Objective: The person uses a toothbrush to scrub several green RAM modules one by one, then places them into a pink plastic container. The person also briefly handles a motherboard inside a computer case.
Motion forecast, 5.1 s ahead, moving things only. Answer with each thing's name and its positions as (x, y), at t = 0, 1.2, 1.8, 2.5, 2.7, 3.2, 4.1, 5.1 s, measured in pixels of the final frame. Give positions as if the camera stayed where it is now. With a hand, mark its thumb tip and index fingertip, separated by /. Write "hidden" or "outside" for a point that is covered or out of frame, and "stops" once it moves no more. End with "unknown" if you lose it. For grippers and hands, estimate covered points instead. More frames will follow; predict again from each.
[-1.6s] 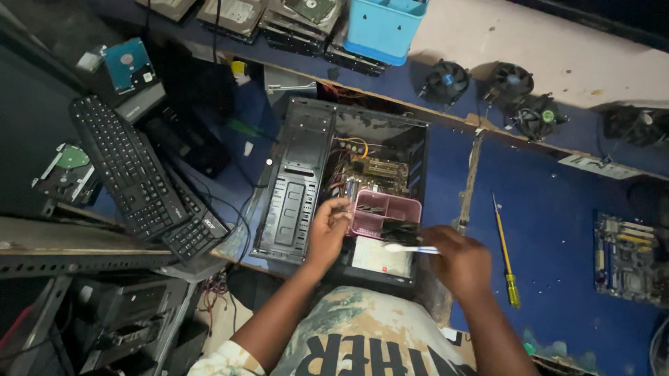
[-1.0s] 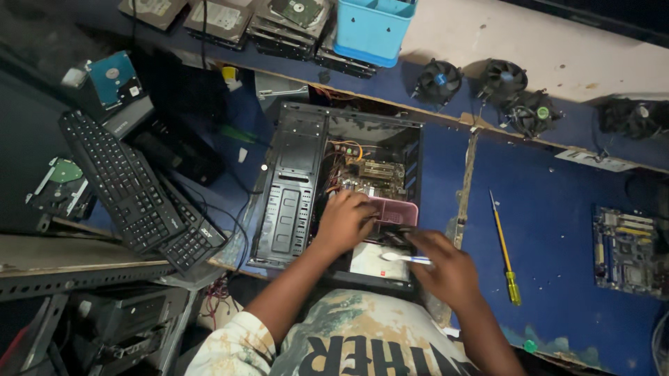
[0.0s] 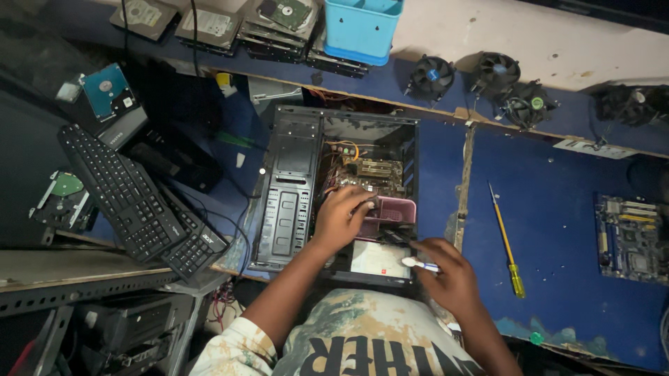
white and blue toothbrush: (423, 264) (436, 249) (430, 218) (413, 227) (406, 230) (406, 236) (415, 233) (417, 222)
green RAM module: hidden (377, 268) (376, 264) (374, 238) (381, 245) (376, 246) (372, 242) (383, 248)
green RAM module: hidden (372, 261) (367, 261) (360, 236) (367, 242) (361, 242) (357, 238) (370, 237)
blue RAM module: hidden (363, 237) (367, 239) (350, 243) (355, 249) (349, 248) (347, 232) (360, 240)
left hand: (369, 206)/(372, 193) (350, 217)/(380, 217) (381, 251)/(394, 236) (362, 228)/(382, 219) (375, 253)/(391, 226) (368, 255)/(387, 227) (363, 253)/(381, 225) (373, 269)/(391, 235)
right hand: (419, 268)/(415, 241) (407, 254)/(406, 243) (399, 239)/(397, 233) (421, 227)/(423, 236) (415, 234)/(433, 242) (413, 240)/(435, 249) (420, 237)/(431, 242) (422, 226)/(440, 234)

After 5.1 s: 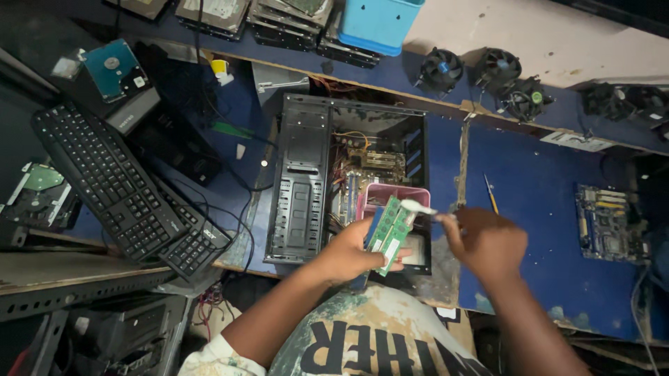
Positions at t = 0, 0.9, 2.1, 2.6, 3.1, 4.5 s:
white and blue toothbrush: (431, 212) (453, 207) (423, 225) (465, 201) (478, 234) (422, 218)
green RAM module: (396, 238) (402, 240) (385, 231) (381, 231) (403, 235) hidden
green RAM module: (383, 228) (387, 234) (366, 214) (365, 214) (354, 217) (347, 213)
blue RAM module: (372, 231) (379, 232) (356, 220) hidden hidden (334, 224)
left hand: (387, 260)/(403, 225) (391, 258)/(407, 229) (384, 223)/(385, 214) (380, 226)/(383, 216) (371, 221)/(370, 227) (345, 216)/(355, 203)
right hand: (437, 216)/(454, 224) (424, 225)/(426, 212) (428, 229)/(436, 230) (464, 207)/(465, 209) (438, 237)/(441, 230) (434, 222)/(427, 203)

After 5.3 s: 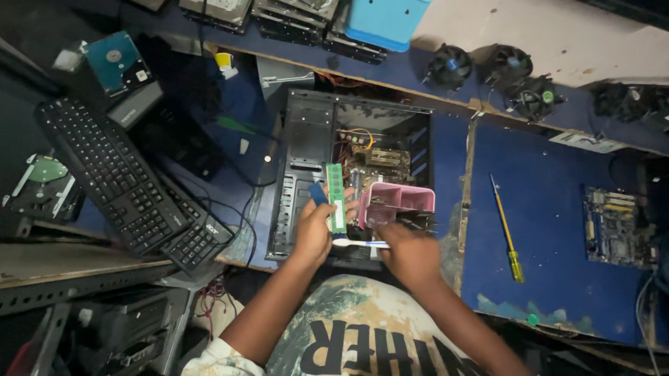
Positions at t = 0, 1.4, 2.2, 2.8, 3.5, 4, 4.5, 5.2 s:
white and blue toothbrush: (365, 243) (427, 230) (432, 262) outside outside outside outside outside
green RAM module: (336, 198) (387, 229) (408, 240) (515, 370) outside outside outside outside
blue RAM module: (321, 202) (378, 210) (395, 240) (494, 372) outside outside outside outside
left hand: (332, 207)/(338, 185) (387, 212)/(405, 204) (412, 219)/(422, 230) (523, 352)/(531, 360) outside outside outside outside
right hand: (380, 248)/(377, 227) (386, 255)/(390, 251) (443, 266)/(446, 264) outside outside outside outside outside

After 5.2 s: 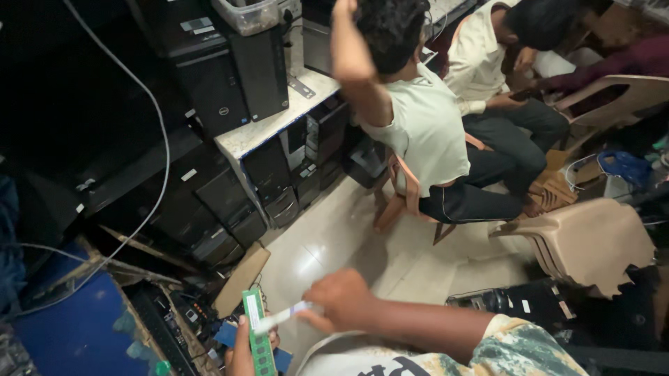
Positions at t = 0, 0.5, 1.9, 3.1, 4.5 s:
white and blue toothbrush: (286, 314) (266, 372) outside hidden hidden
green RAM module: (259, 333) (239, 348) outside hidden hidden
blue RAM module: (249, 346) (219, 361) outside hidden hidden
left hand: (241, 319)/(267, 315) (219, 337)/(245, 327) unknown
right hand: (298, 319)/(311, 308) (283, 361)/(294, 343) outside unknown

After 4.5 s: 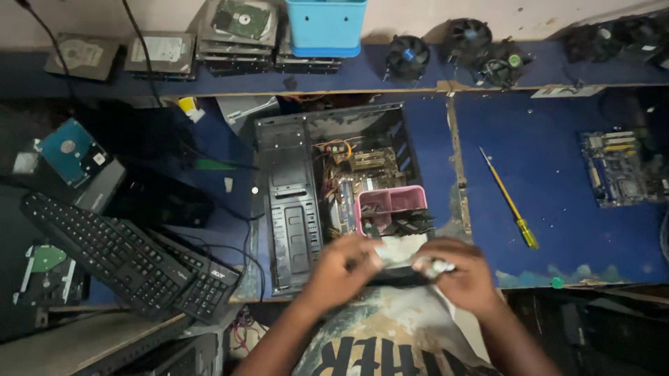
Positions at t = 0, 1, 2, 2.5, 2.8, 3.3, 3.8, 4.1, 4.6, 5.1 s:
white and blue toothbrush: (439, 267) (397, 236) (419, 233) (424, 227) (417, 234) (421, 245) (403, 253) (405, 255) (404, 261) (481, 232)
green RAM module: (397, 274) (370, 231) hidden hidden hidden hidden hidden hidden hidden hidden
blue RAM module: hidden (347, 228) (384, 254) (382, 251) (385, 254) (383, 249) (379, 252) (380, 249) (383, 259) (384, 254)
left hand: (378, 262)/(380, 249) (346, 216)/(354, 208) (383, 262)/(392, 228) (375, 265)/(387, 232) (378, 267)/(392, 236) (377, 262)/(390, 232) (376, 234)/(388, 232) (379, 234)/(393, 228) (384, 246)/(398, 239) (386, 278)/(396, 230)
right hand: (430, 269)/(418, 254) (403, 249)/(392, 251) (426, 245)/(439, 245) (428, 240)/(440, 240) (422, 248)/(438, 250) (423, 261)/(443, 264) (411, 261)/(428, 263) (410, 269)/(430, 273) (408, 267)/(421, 263) (464, 249)/(472, 249)

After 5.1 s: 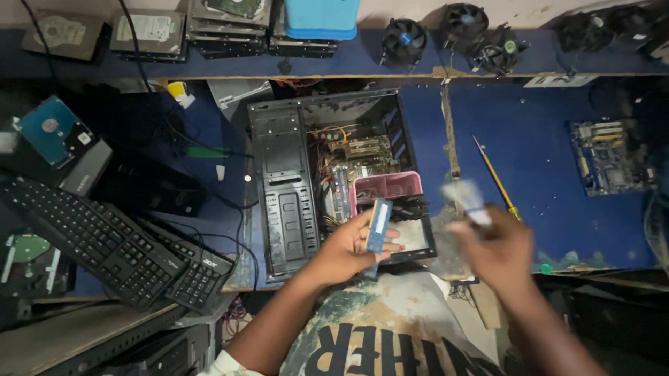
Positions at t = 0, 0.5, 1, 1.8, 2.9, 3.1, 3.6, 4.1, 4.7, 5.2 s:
white and blue toothbrush: (473, 209) hidden hidden (547, 241) (453, 216) (427, 221) (430, 208) (425, 205) (425, 204) (434, 209)
blue RAM module: (376, 235) (382, 243) (381, 235) (386, 226) (360, 231) (356, 215) hidden hidden hidden hidden
green RAM module: hidden hidden hidden hidden hidden hidden hidden hidden (354, 177) (396, 210)
left hand: (378, 258)/(387, 210) (383, 265)/(392, 221) (384, 259)/(388, 211) (369, 229)/(379, 226) (360, 237)/(357, 227) (350, 225)/(348, 214) (340, 210)/(345, 195) (356, 183)/(350, 183) (324, 172)/(324, 172) (361, 191)/(368, 197)
right hand: (456, 227)/(463, 227) (476, 253)/(475, 258) (470, 254)/(466, 260) (467, 235)/(459, 244) (459, 227)/(451, 236) (439, 229)/(436, 243) (444, 217)/(438, 235) (435, 214)/(430, 229) (435, 216)/(427, 228) (418, 228)/(412, 224)

